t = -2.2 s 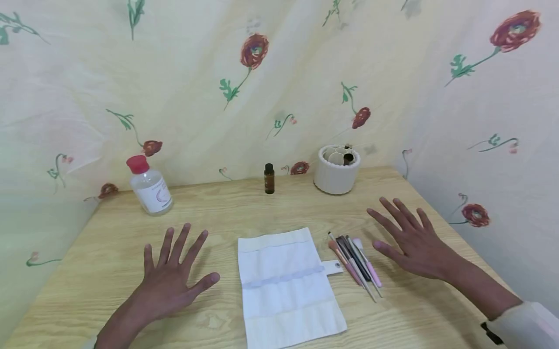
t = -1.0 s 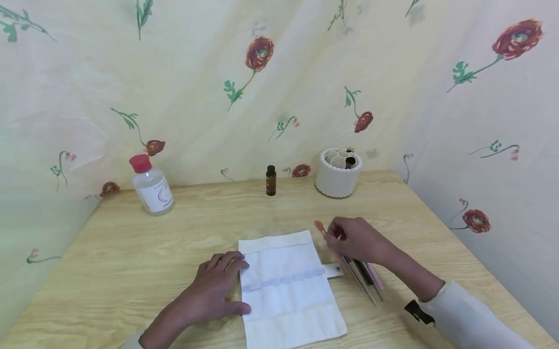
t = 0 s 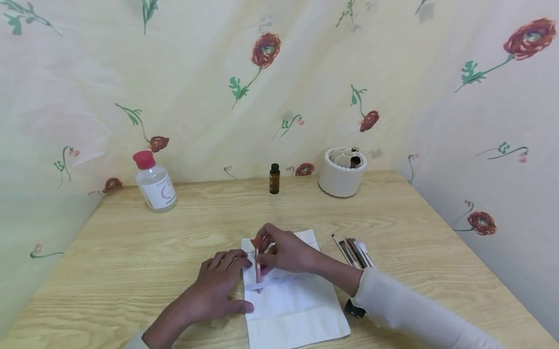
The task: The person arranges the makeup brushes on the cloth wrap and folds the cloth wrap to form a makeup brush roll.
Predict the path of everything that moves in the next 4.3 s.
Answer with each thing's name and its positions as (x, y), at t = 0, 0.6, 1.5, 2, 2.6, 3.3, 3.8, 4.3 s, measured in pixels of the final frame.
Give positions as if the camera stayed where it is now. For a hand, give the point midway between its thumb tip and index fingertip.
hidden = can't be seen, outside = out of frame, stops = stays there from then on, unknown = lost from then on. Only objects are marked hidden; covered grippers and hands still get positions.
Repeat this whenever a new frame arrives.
rose-gold makeup brush: (258, 266) (258, 297) stops
thin white makeup brush: hidden hidden (347, 259) (327, 234) (297, 227) (290, 237) (298, 272) (303, 285)
right hand: (266, 253) (272, 271) (346, 242) (328, 210) (305, 209) (296, 213) (300, 244) (327, 238)

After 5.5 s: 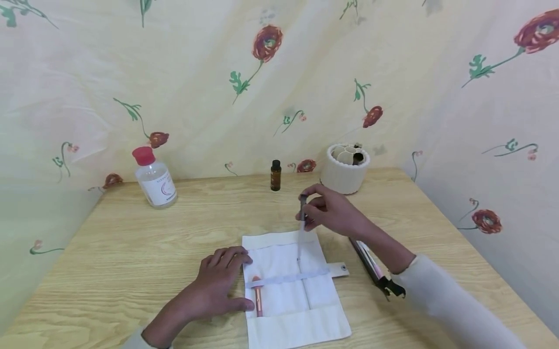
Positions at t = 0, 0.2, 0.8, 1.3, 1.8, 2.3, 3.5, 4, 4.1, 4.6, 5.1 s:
makeup brush with dark head and cream handle: (301, 226) (282, 237) (275, 286) stops
black makeup brush: (366, 264) (366, 264) (366, 264) (366, 264) (364, 265) (315, 229) (291, 290) stops
pink makeup brush: (375, 264) (375, 264) (375, 264) (375, 264) (375, 264) (375, 264) (375, 264) (375, 264) (375, 264) (381, 268) (355, 223)
right hand: (311, 204) (295, 211) (281, 263) (325, 232) (363, 247) (322, 215) (319, 235) (374, 245) (374, 248) (373, 243) (360, 204)

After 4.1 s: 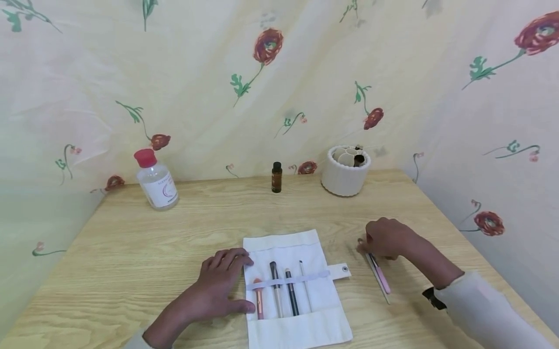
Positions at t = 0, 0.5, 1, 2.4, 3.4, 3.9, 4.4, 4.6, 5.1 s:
pink makeup brush: (380, 271) (382, 269) (355, 224) (324, 285) stops
thin silver makeup brush: (376, 272) (363, 274) (363, 274) (363, 274) (340, 228) (299, 243) (307, 284) (274, 245) (274, 245)
right hand: (375, 250) (374, 245) (361, 205) (352, 258) (342, 216) (311, 226) (318, 262) (316, 256) outside

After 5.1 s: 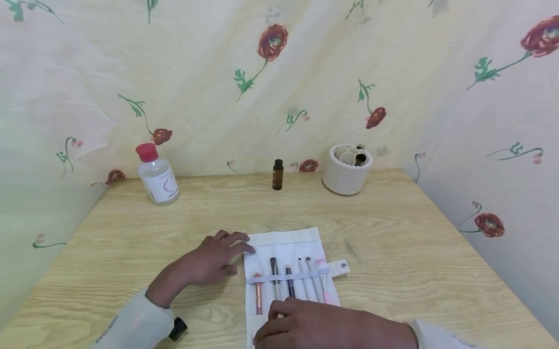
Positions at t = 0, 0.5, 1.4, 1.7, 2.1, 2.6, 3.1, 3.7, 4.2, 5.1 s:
white cloth brush wrap: (292, 285) (287, 261) (278, 253) (278, 252) (278, 250) (278, 251) (277, 244) (277, 242) (277, 241) (277, 233)
left hand: (254, 260) (246, 282) (256, 280) (255, 267) (254, 260) (256, 260) (256, 263) (254, 238) (254, 232) (253, 221)
right hand: outside (312, 316) (331, 271) (330, 261) (329, 254) (323, 267) (322, 247) (321, 237) (322, 234) (321, 222)

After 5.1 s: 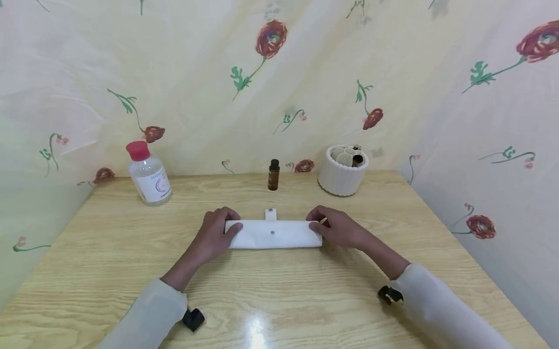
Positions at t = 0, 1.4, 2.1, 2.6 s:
right hand: (318, 223) (281, 220) (282, 229) (281, 229)

